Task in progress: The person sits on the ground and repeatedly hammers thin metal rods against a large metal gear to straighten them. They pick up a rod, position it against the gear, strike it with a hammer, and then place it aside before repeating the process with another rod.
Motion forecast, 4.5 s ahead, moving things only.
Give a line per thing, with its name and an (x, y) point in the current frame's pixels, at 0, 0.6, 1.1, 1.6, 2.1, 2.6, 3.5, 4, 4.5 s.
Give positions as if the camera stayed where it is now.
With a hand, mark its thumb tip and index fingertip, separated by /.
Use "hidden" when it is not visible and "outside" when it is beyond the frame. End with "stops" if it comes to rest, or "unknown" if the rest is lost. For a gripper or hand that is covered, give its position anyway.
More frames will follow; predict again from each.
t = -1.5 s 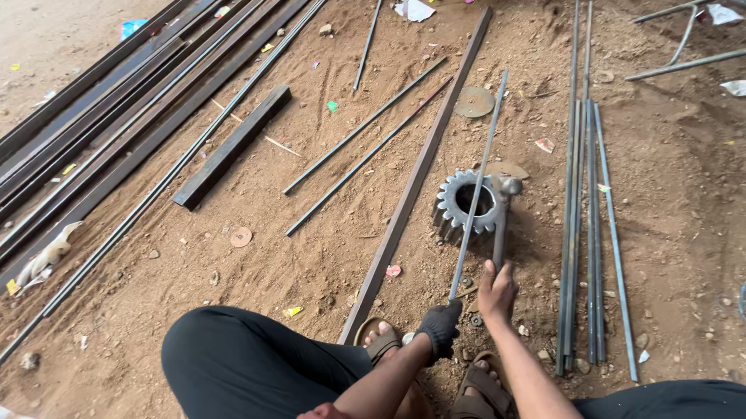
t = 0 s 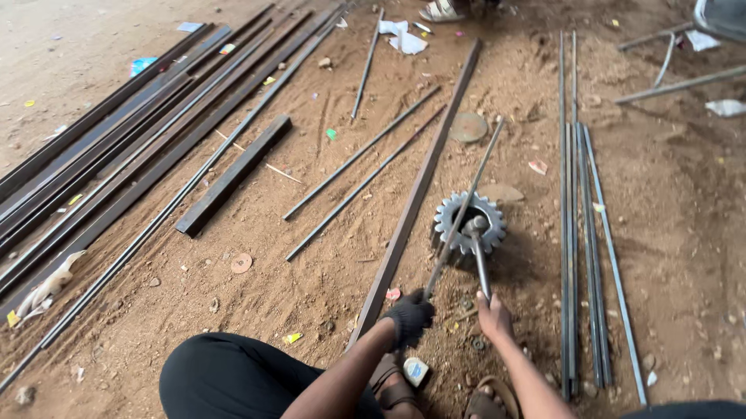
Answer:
metal hammer: (479, 250) (478, 259) (556, 201) (509, 240) (641, 257) (500, 258) (496, 264) (501, 307) hidden
thin metal rod: (462, 212) (455, 233) (444, 240) (445, 244) (425, 258) (441, 236) (450, 239) (490, 202) (476, 219)
left hand: (433, 308)/(431, 307) (386, 310)/(378, 310) (371, 295)/(352, 311) (370, 299)/(350, 318) (343, 308)/(327, 335) (376, 294)/(368, 313) (450, 291)/(447, 296) (476, 204)/(511, 228) (483, 273)/(496, 288)
right hand: (481, 296)/(484, 305) (478, 302)/(480, 303) (536, 257)/(530, 266) (499, 277)/(498, 292) (557, 276)/(551, 272) (497, 301)/(505, 304) (502, 312)/(508, 316) (498, 315)/(500, 323) (496, 315)/(497, 324)

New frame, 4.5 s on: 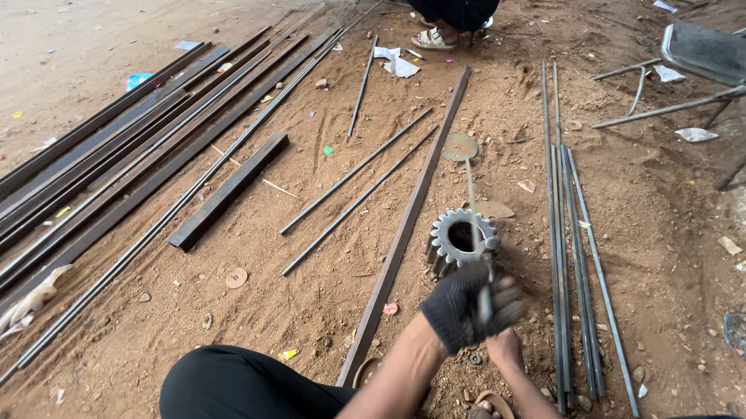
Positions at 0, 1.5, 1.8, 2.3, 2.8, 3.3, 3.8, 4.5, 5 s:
metal hammer: hidden (497, 238) (489, 241) (490, 236) (491, 252) (493, 268) (549, 221) (499, 238) (497, 259)
thin metal rod: (474, 221) (487, 217) (503, 197) (516, 197) (515, 193) (476, 250) (467, 229) (461, 224) (477, 214)
left hand: (483, 272)/(496, 286) (510, 270)/(530, 296) (535, 242)/(544, 252) (537, 234)/(559, 254) (524, 225)/(555, 247) (490, 324)/(487, 340) (449, 352)/(449, 361) (440, 328)/(436, 350) (458, 308)/(455, 325)
right hand: (492, 316)/(492, 325) (497, 304)/(491, 313) (478, 305)/(482, 306) (471, 318)/(480, 303) (476, 321)/(485, 316) (489, 307)/(488, 319) (522, 268)/(516, 276) (486, 271)/(486, 282) (487, 296)/(493, 296)

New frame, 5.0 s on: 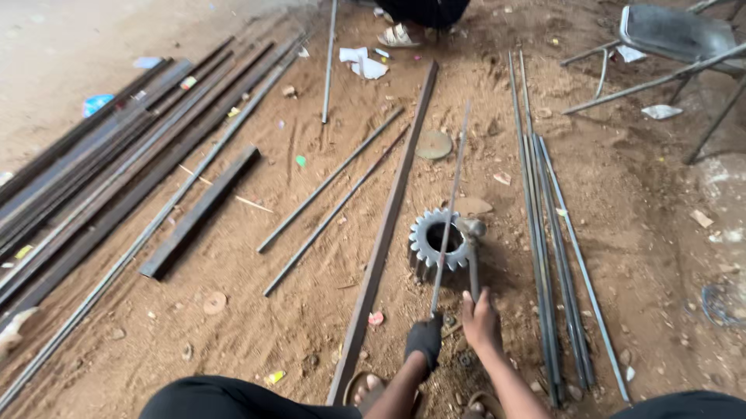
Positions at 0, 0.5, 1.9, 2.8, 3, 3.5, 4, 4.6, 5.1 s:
metal hammer: (473, 256) (474, 256) (454, 241) (458, 245) (457, 241) (455, 241) (468, 268) stops
thin metal rod: (450, 213) (453, 240) (485, 204) (484, 208) (481, 202) (478, 201) (444, 247) (414, 256) (418, 258)
left hand: (437, 309)/(437, 326) (473, 315)/(477, 320) (495, 233)/(512, 260) (507, 240)/(509, 263) (510, 239)/(510, 260) (493, 221)/(513, 254) (439, 325)/(431, 329) (345, 326)/(337, 345) (366, 294)/(355, 320)
right hand: (465, 294)/(472, 293) (473, 301)/(477, 302) (456, 312)/(463, 307) (461, 305)/(462, 302) (462, 307)/(463, 305) (473, 303)/(473, 294) (467, 310)/(476, 308) (470, 314)/(477, 313) (461, 303)/(466, 315)

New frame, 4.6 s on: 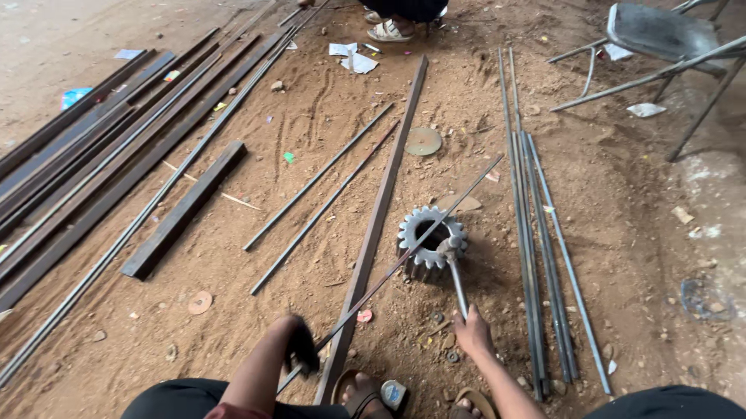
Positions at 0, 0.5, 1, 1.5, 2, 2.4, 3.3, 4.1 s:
metal hammer: (456, 275) (453, 270) (509, 244) (547, 220) (464, 257) (449, 273) (451, 264) (457, 276)
thin metal rod: (402, 258) (406, 260) (406, 265) (377, 267) (385, 253) (410, 236) (451, 272) (466, 244)
left hand: (334, 329)/(326, 347) (355, 296)/(344, 322) (341, 311)/(329, 340) (312, 322)/(299, 353) (316, 320)/(307, 343) (364, 312)/(362, 317) (460, 297)/(472, 314) (501, 290)/(520, 292)
right hand: (458, 315)/(465, 314) (449, 304)/(454, 316) (475, 264)/(478, 265) (497, 257)/(496, 264) (451, 297)/(454, 303) (454, 317)/(461, 319) (460, 312)/(458, 315) (453, 320)/(457, 319)

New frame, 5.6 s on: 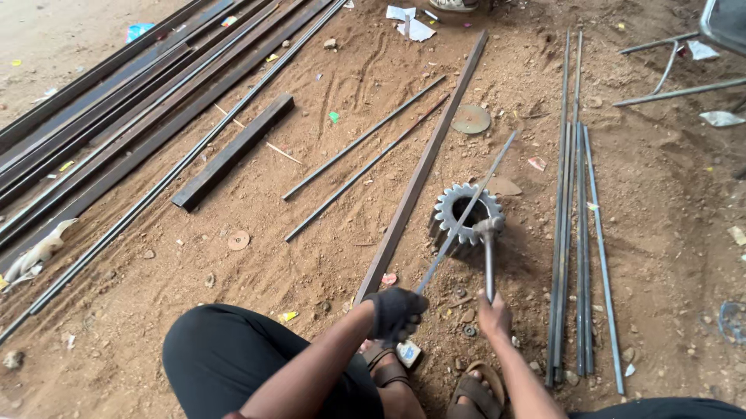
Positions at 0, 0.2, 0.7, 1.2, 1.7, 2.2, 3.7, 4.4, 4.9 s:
metal hammer: (490, 256) (518, 225) (528, 248) (501, 255) (501, 259) (500, 252) (515, 195) (527, 252) (497, 253)
thin metal rod: (459, 223) (476, 205) (476, 206) (470, 213) (467, 224) (488, 193) (422, 237) (442, 236) (464, 223)
left hand: (429, 303)/(423, 311) (415, 293)/(405, 317) (417, 299)/(400, 314) (401, 295)/(380, 315) (435, 280)/(412, 282) (432, 248)/(430, 249) (360, 282)/(339, 307) (378, 287)/(355, 306) (391, 298)/(385, 300)
right hand: (481, 289)/(481, 302) (513, 267)/(502, 278) (511, 280)/(507, 287) (493, 284)/(496, 297) (494, 281)/(502, 290) (494, 280)/(494, 292) (510, 241)/(508, 256) (505, 289)/(511, 290) (494, 302)/(507, 288)

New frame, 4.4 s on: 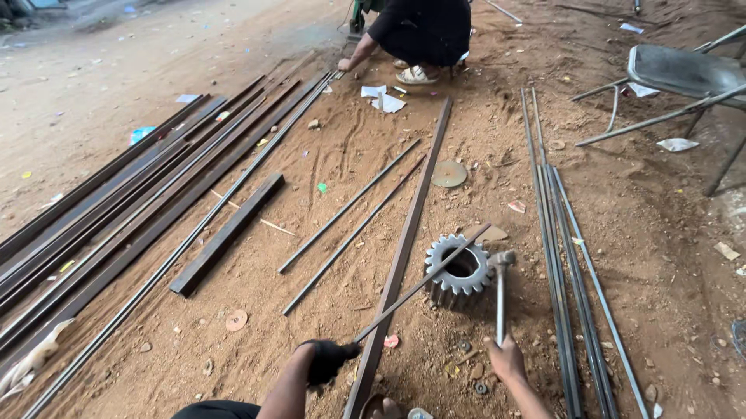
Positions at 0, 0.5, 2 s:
metal hammer: (501, 291) (474, 296) (460, 280)
thin metal rod: (417, 286) (436, 271) (484, 243)
left hand: (359, 348)/(339, 372) (374, 359)/(368, 361) (501, 272)/(501, 304)
right hand: (487, 332)/(494, 332) (479, 347)/(491, 331) (446, 333)/(452, 334)

